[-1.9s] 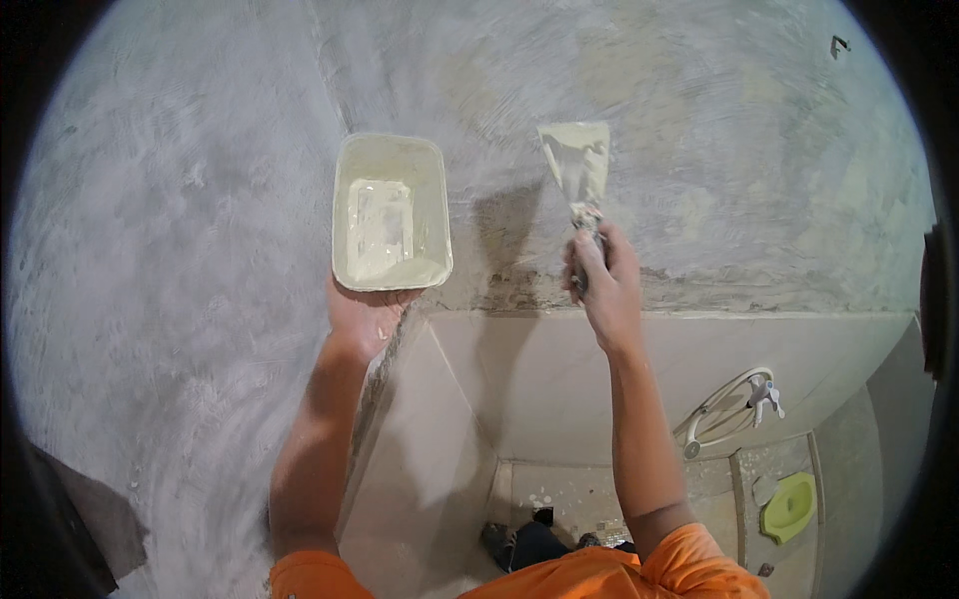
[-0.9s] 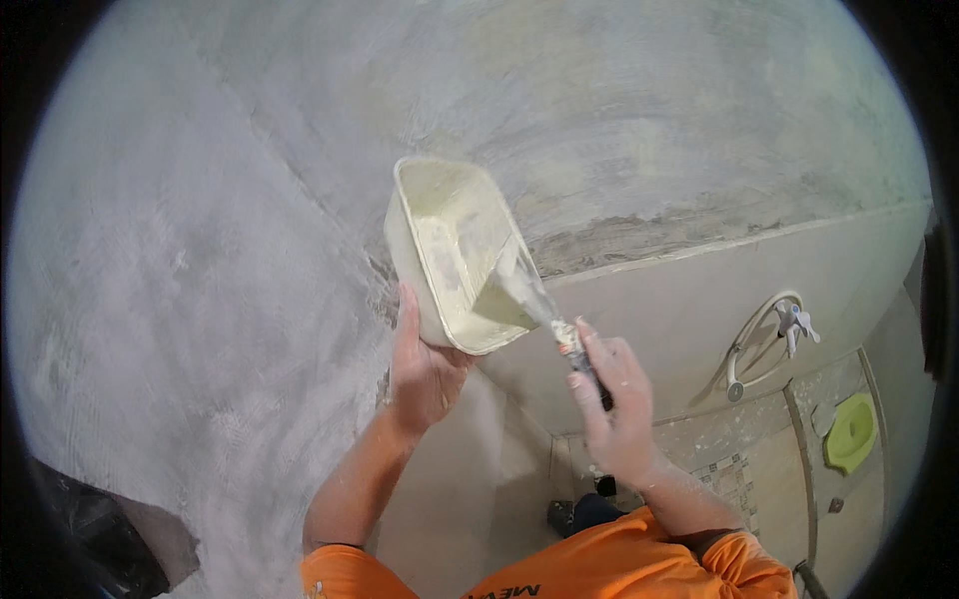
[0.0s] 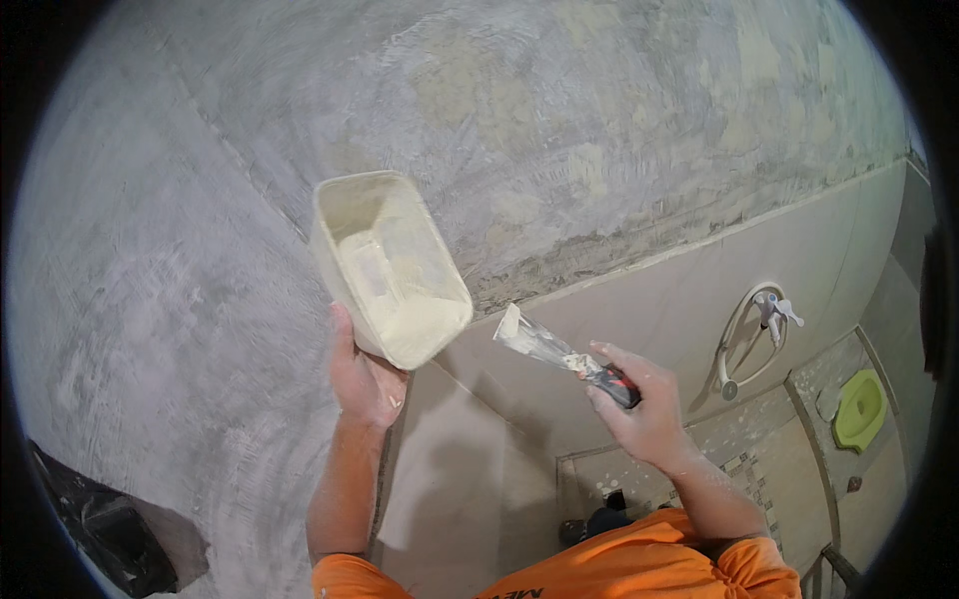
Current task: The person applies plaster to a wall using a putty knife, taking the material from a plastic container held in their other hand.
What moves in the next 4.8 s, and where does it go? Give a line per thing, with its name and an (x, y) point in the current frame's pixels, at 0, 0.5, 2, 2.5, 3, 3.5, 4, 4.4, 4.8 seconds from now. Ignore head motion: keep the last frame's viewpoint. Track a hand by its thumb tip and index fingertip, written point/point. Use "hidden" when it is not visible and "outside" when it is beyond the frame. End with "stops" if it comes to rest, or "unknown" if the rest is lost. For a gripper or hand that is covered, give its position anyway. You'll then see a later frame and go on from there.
plastic plaster container: (391, 270) (469, 316) (511, 335) (513, 326) (512, 327) (495, 337) (528, 300) (567, 210) (541, 129)
putty knife: (566, 356) (583, 401) (551, 424) (556, 405) (620, 338) (660, 329) (726, 116) (696, 79) outside
left hand: (336, 309)/(378, 282) (407, 319)/(424, 301) (460, 323)/(483, 332) (463, 321)/(495, 329) (453, 320)/(498, 326) (431, 336)/(478, 329) (457, 311)/(516, 302) (493, 221)/(554, 221) (464, 152)/(532, 147)
right hand: (599, 391)/(600, 346) (621, 411)/(617, 411) (579, 414)/(568, 436) (581, 406)/(569, 431) (647, 361)/(607, 363) (675, 352)/(642, 348) (745, 163)/(727, 148) (729, 105)/(730, 101) outside/(677, 2)

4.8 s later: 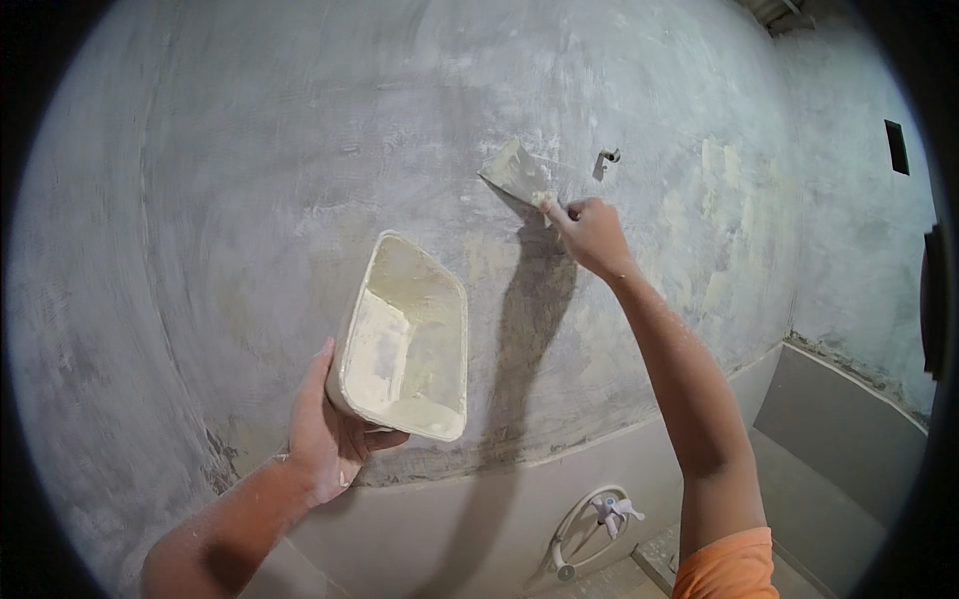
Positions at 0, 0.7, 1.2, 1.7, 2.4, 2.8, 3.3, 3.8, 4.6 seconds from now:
plastic plaster container: (400, 338) (421, 310) (418, 320) (407, 339) (403, 359) (377, 403) (357, 448) (391, 472) (357, 464)
putty knife: (535, 192) (551, 159) (620, 284) (519, 190) (572, 269) (573, 367) (502, 438) (514, 517) (495, 547)
left hand: (327, 340)/(388, 350) (343, 322)/(403, 328) (341, 338)/(397, 337) (333, 351)/(389, 350) (324, 381)/(374, 374) (322, 429)/(356, 413) (322, 472)/(346, 449) (344, 485)/(379, 464) (321, 488)/(341, 467)
right hand: (545, 205)/(575, 234) (566, 172)/(601, 205) (632, 301)/(656, 326) (547, 208)/(567, 241) (574, 298)/(573, 319) (582, 383)/(579, 406) (508, 454)/(510, 469) (526, 547)/(526, 548) (515, 569)/(520, 569)

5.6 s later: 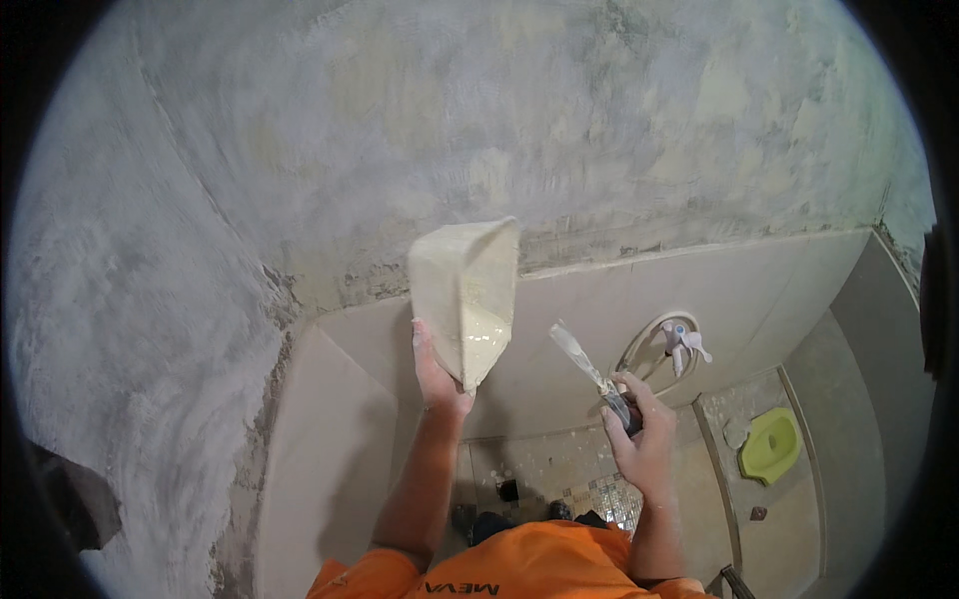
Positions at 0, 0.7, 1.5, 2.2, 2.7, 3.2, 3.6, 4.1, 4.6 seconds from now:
plastic plaster container: (466, 299) (561, 344) (552, 343) (489, 335) (380, 355) (344, 356) (331, 360) (334, 352) (317, 346)
putty knife: (598, 379) (573, 415) (606, 390) (641, 274) (560, 222) (558, 265) (557, 227) (570, 267) (420, 316)
left hand: (412, 322)/(441, 294) (526, 348)/(524, 329) (518, 343)/(530, 344) (444, 345)/(473, 326) (355, 378)/(366, 354) (317, 378)/(334, 355) (301, 376)/(319, 352) stops
right hand: (608, 413)/(615, 381) (586, 434)/(590, 427) (641, 393)/(625, 396) (647, 300)/(638, 291) (542, 255)/(572, 235) (535, 284)/(556, 272) (495, 252)/(512, 259) (530, 278)/(549, 283) (405, 348)/(431, 336)

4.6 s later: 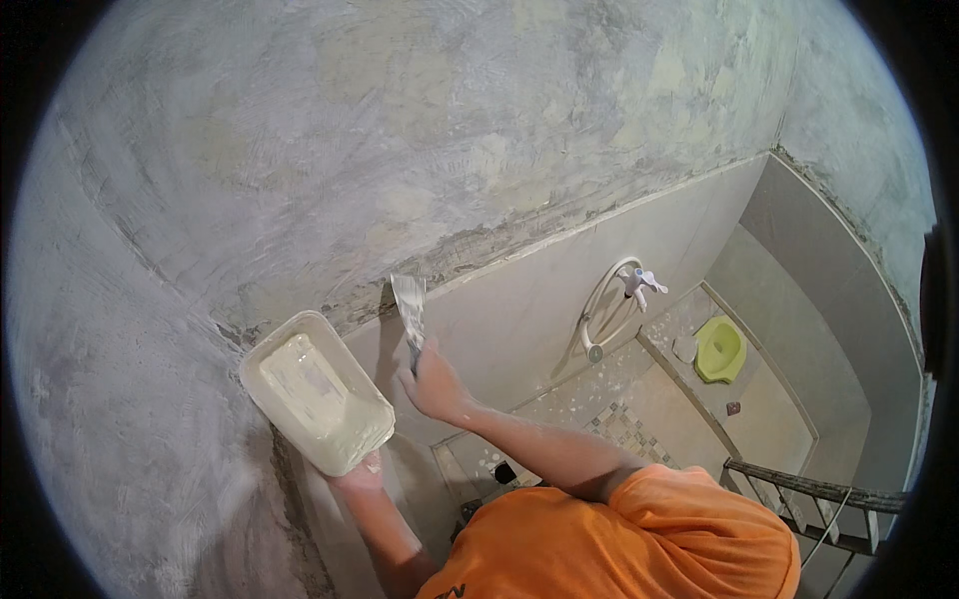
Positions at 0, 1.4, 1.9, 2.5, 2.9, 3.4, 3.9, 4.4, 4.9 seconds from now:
plastic plaster container: (316, 392) (308, 429) (316, 430) (322, 413) (318, 430) (314, 419) (327, 400) (339, 390) (337, 389)
putty knife: (412, 323) (403, 333) (490, 256) (440, 269) (508, 217) (504, 220) (439, 291) (436, 285) (391, 208)
left hand: (325, 433)/(309, 399) (335, 455)/(293, 439) (328, 463)/(301, 443) (299, 448)/(308, 415) (304, 459)/(305, 430) (296, 454)/(295, 421) (319, 435)/(302, 398) (317, 428)/(318, 391) (307, 425)/(317, 389)
right hand: (409, 362)/(428, 341) (402, 368)/(422, 342) (470, 283)/(486, 273) (431, 301)/(453, 282) (472, 264)/(506, 243) (479, 260)/(515, 226) (449, 337)/(465, 305) (447, 326)/(462, 306) (414, 225)/(451, 237)

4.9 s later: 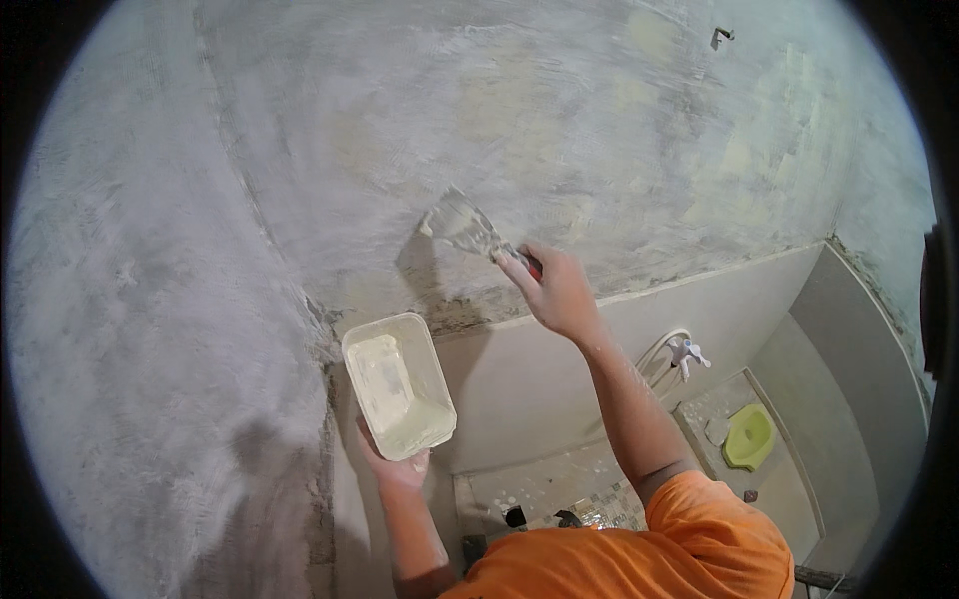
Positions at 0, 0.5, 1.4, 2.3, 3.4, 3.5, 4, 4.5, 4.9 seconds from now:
plastic plaster container: (399, 385) (398, 384) (450, 404) (459, 392) (494, 421) (495, 420) (499, 416) (402, 425) (373, 411)
putty knife: (485, 241) (576, 284) (569, 402) (580, 443) (560, 429) (571, 425) (596, 391) (499, 308) (407, 273)
left hand: (363, 409)/(379, 381) (358, 413)/(378, 382) (401, 431)/(421, 408) (442, 434)/(443, 412) (462, 443)/(471, 428) (464, 442)/(473, 426) (464, 442)/(479, 420) (370, 463)/(388, 431) (330, 441)/(349, 416)
right hand: (503, 258)/(529, 276) (581, 295)/(605, 320) (590, 421)/(583, 416) (609, 451)/(593, 445) (597, 449)/(575, 439) (598, 444)/(577, 436) (619, 399)/(594, 404) (527, 330)/(522, 326) (433, 274)/(449, 273)

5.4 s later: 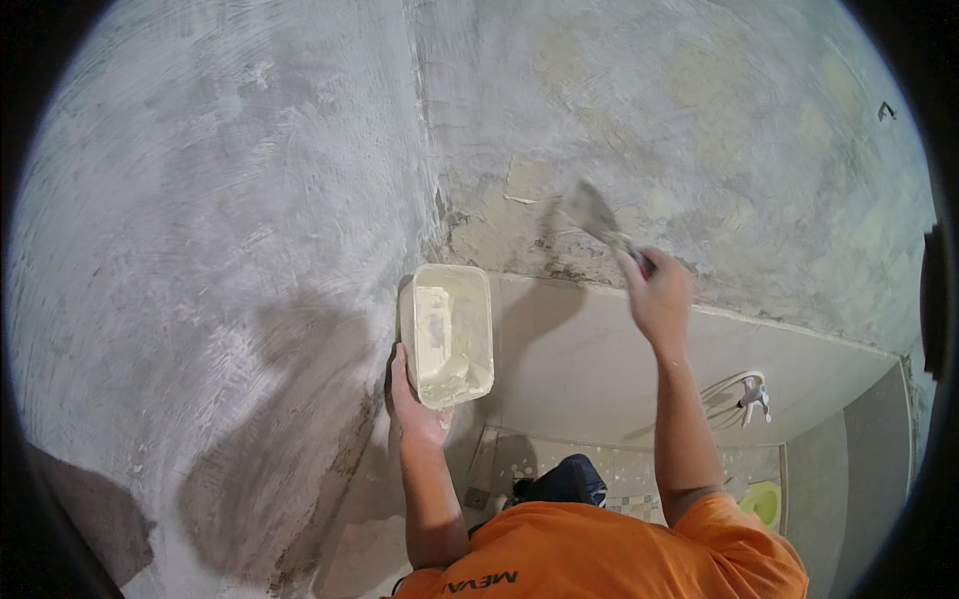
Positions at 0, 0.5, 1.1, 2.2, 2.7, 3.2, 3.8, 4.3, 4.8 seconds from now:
plastic plaster container: (448, 334) (452, 337) (474, 323) (495, 327) (481, 319) (512, 319) (504, 329) (493, 326) (555, 334)
putty knife: (608, 232) (640, 263) (608, 234) (704, 254) (609, 143) (647, 98) (659, 150) (591, 332) (574, 413)
left hand: (400, 349)/(427, 330) (403, 351)/(429, 335) (426, 332)/(454, 317) (448, 334)/(475, 323) (434, 325)/(460, 312) (466, 322)/(492, 314) (456, 336)/(479, 323) (440, 337)/(466, 321) (499, 340)/(525, 330)
right hand: (621, 251)/(639, 268) (652, 279)/(668, 299) (627, 247)/(635, 265) (702, 291)/(707, 282) (641, 220)/(623, 163) (679, 178)/(668, 131) (670, 210)/(674, 156) (604, 368)/(609, 335) (582, 437)/(585, 446)

